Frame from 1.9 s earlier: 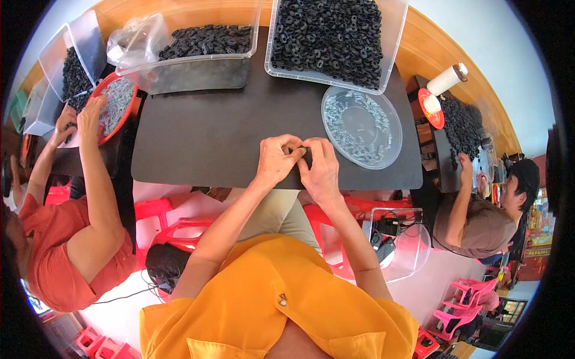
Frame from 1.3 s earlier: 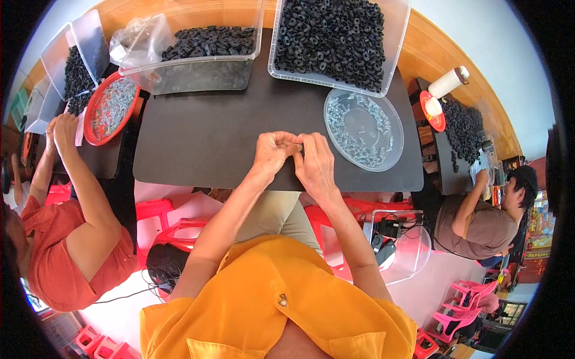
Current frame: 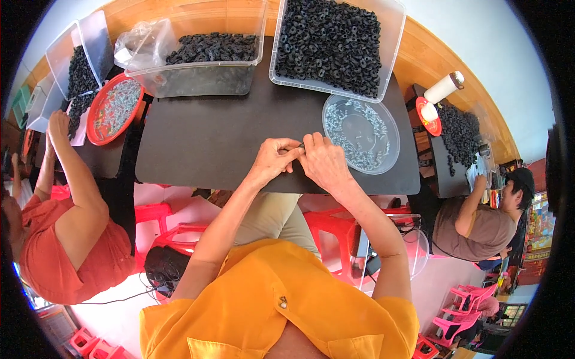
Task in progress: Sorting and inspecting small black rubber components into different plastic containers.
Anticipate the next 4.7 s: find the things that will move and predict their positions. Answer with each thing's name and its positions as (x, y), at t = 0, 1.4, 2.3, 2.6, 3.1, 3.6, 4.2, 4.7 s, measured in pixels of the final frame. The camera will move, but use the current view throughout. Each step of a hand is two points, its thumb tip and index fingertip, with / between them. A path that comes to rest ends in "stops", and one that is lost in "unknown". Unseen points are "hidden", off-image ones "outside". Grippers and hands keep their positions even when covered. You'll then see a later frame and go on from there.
small black clip: (301, 146) (304, 150) (301, 147) (300, 148) (276, 123) hidden hidden hidden
left hand: (301, 148)/(301, 147) (299, 151)/(300, 155) (295, 144)/(299, 153) (296, 146)/(298, 154) (273, 123)/(276, 126) (208, 34)/(196, 20) (309, 71)/(306, 65) (305, 89)/(307, 89)
right hand: (302, 152)/(312, 147) (299, 154)/(310, 149) (300, 151)/(307, 139) (299, 152)/(306, 140) (298, 161)/(315, 137) (294, 163)/(301, 148) (294, 162)/(301, 153) (355, 144)/(356, 137)

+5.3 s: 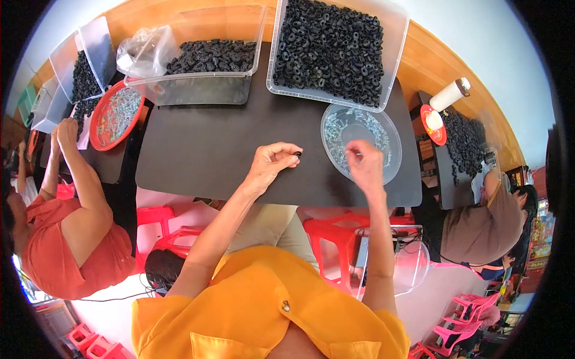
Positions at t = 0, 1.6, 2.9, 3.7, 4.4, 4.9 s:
small black ring-shaped part: (297, 155) (303, 166) (301, 165) (300, 161) (300, 167) (298, 167)
small black ring-shaped part: hidden hidden hidden (327, 80) (304, 165) (300, 166)
left hand: (296, 157)/(298, 151) (302, 164)/(303, 160) (300, 167)/(302, 162) (298, 164)/(302, 158) (296, 165)/(299, 160) (297, 169)/(297, 165)
right hand: (348, 151)/(350, 148) (312, 164)/(306, 160) (312, 86)/(312, 81) (329, 84)/(329, 79) (309, 163)/(307, 158) (308, 164)/(309, 163)

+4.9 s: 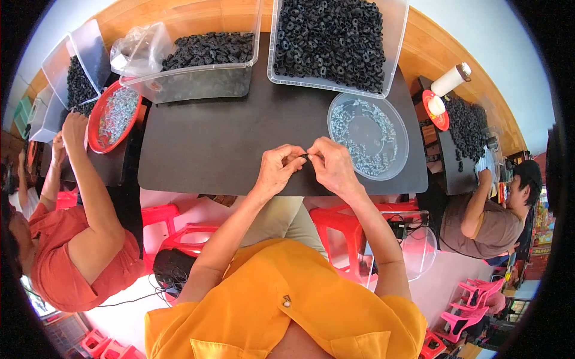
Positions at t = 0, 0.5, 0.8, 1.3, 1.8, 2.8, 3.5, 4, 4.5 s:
small black ring-shaped part: hidden hidden hidden hidden hidden (320, 51) (283, 146) stops
left hand: (303, 160)/(303, 155) (299, 156)/(297, 151) (297, 154)/(296, 151) (296, 151)/(296, 149) (189, 33)/(182, 27) (316, 53)/(320, 50) (283, 147)/(289, 142) stops
right hand: (314, 153)/(315, 152) (307, 162)/(302, 151) (304, 161)/(300, 151) (299, 157)/(297, 144) (298, 168)/(304, 160) (296, 170)/(299, 166) (337, 98)/(338, 98) (351, 82)/(349, 79) (361, 121)/(357, 115)

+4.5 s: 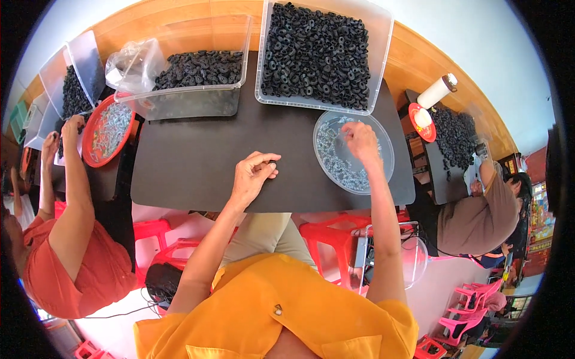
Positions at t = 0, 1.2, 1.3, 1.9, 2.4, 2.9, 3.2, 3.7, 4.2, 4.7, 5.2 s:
small black ring-shaped part: (273, 163) (285, 171) (284, 172) (282, 170) (284, 170) (284, 171) (284, 169) (287, 174) (288, 177) (288, 174) hidden
small black ring-shaped part: hidden hidden hidden hidden hidden (319, 83) (307, 137) (292, 174) (291, 175) (291, 174) hidden
left hand: (273, 165)/(279, 158) (283, 174)/(283, 167) (283, 175)/(282, 168) (280, 174)/(281, 167) (283, 174)/(283, 168) (283, 174)/(283, 169) (282, 173)/(284, 167) (284, 175)/(286, 167) (287, 178)/(288, 172) (287, 176)/(287, 174) (284, 173)/(284, 173)
right hand: (347, 137)/(343, 132) (292, 169)/(290, 164) (290, 170)/(289, 165) (299, 148)/(298, 145) (305, 90)/(306, 84) (320, 85)/(324, 84) (309, 138)/(307, 133) (294, 171)/(293, 166) (296, 173)/(296, 170) (294, 180)/(291, 172) (289, 179)/(280, 167)

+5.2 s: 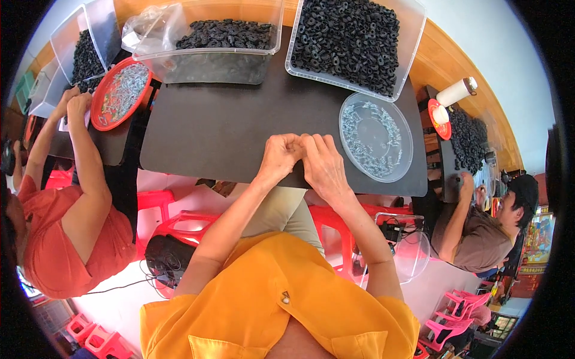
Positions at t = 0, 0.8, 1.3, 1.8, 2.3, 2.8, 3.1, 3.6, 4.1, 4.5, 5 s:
small black ring-shaped part: hidden hidden hidden hidden hidden (316, 127) (313, 149) stops
left hand: (305, 148)/(304, 148) (307, 145)/(306, 145) (228, 19)/(218, 10) (331, 68)/(333, 63) (349, 71)/(348, 62) (314, 126)/(316, 121) (311, 150)/(313, 144) stops
right hand: (310, 155)/(304, 141) (306, 155)/(306, 137) (300, 162)/(312, 149) (301, 162)/(307, 157) (300, 163)/(304, 160) (373, 151)/(375, 148) (368, 148)/(368, 144) (393, 131)/(392, 124) (380, 141)/(382, 133) (384, 141)/(382, 135) (373, 142)/(373, 138)

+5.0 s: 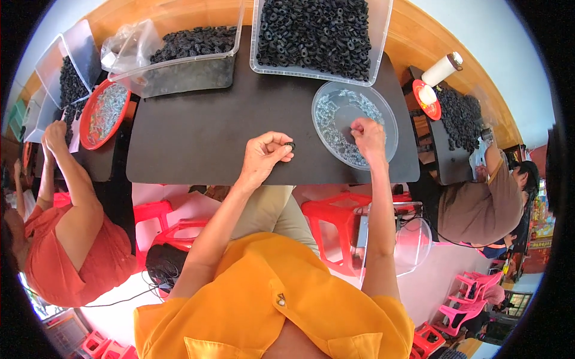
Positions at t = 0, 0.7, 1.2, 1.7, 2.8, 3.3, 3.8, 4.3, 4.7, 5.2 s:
right hand: (356, 130)/(356, 126) (376, 125)/(373, 120) (360, 114)/(360, 113) (316, 143)/(317, 138) (352, 141)/(351, 131) (394, 122)/(395, 120) (374, 145)/(376, 141) (359, 121)/(363, 115) (384, 134)/(380, 125) (384, 128)/(381, 124)

